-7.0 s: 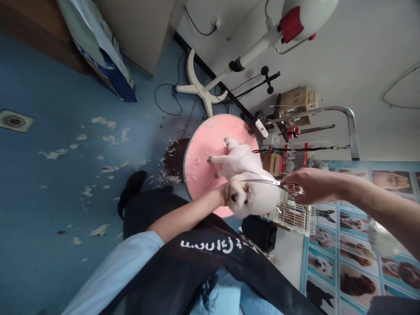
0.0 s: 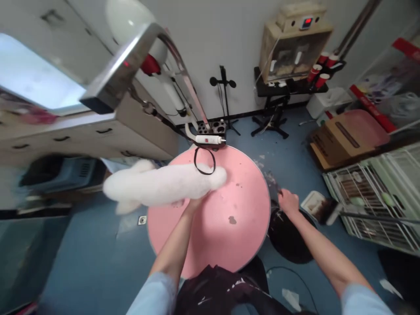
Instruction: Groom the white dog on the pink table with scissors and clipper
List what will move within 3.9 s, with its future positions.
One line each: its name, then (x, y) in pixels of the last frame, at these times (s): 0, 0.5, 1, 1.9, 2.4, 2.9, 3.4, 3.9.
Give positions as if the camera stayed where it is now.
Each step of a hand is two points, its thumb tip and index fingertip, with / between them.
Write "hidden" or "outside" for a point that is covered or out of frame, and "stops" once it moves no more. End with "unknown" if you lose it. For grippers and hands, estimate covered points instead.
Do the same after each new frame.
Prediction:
white dog: (164, 185) (167, 188) (170, 191) (166, 198) (167, 195) (170, 197) (176, 197) (174, 193)
steel grooming scissors: hidden hidden (230, 232) (222, 313) (240, 270) (260, 285) (267, 276) (224, 262)
metal grooming comb: (274, 183) (244, 161) (222, 218) (199, 302) (212, 258) (225, 271) (246, 261) (209, 280)
right hand: (273, 204)/(272, 205) (248, 172)/(247, 173) (236, 215)/(233, 219) (224, 285)/(227, 289) (221, 271)/(236, 276) (237, 286)/(252, 292) (251, 271)/(263, 279) (213, 274)/(223, 278)

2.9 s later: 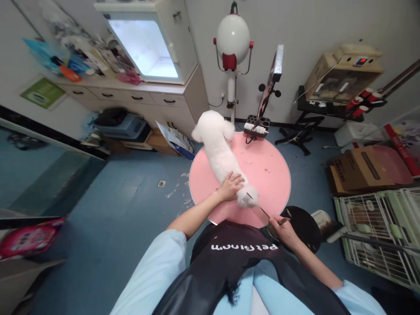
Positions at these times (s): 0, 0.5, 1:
steel grooming scissors: (283, 221) (290, 217) (262, 199)
metal grooming comb: (260, 207) (277, 204) (249, 206)
left hand: (238, 193)/(242, 189) (238, 189)/(239, 179) (238, 193)/(239, 183)
right hand: (267, 217)/(273, 228) (280, 210)/(284, 222) (256, 200)/(255, 213)

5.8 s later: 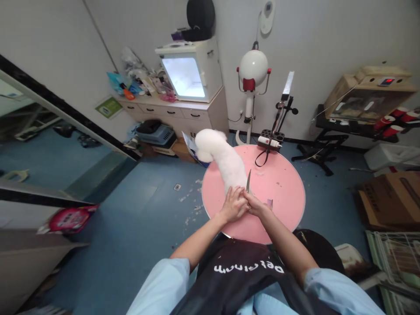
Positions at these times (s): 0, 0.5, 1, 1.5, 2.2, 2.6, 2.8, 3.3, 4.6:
steel grooming scissors: (248, 186) (245, 192) (242, 198) (258, 204) (243, 218) (243, 210) (244, 212) (245, 210) (246, 213)
left hand: (247, 207)/(245, 202) (246, 194)/(245, 201) (243, 212)/(247, 212) (246, 209)/(249, 207) (251, 198)/(247, 200) (250, 200)/(245, 201) (249, 200)/(245, 201) (248, 202)/(244, 202) (247, 199)/(243, 200)

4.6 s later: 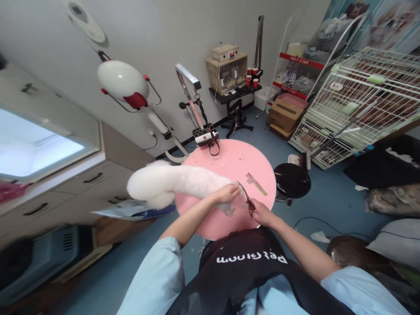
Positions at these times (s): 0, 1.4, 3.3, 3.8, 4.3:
white dog: (182, 182) (179, 185) hidden hidden (190, 184)
left hand: (239, 190)/(237, 194) (233, 181)/(235, 185) unknown
right hand: (252, 214)/(245, 206) (236, 213)/(237, 204) unknown

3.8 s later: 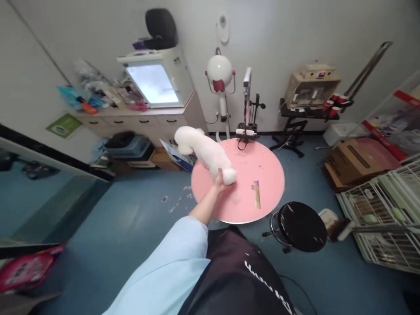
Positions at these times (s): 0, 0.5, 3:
black and white electric clipper: hidden (267, 193) (230, 158)

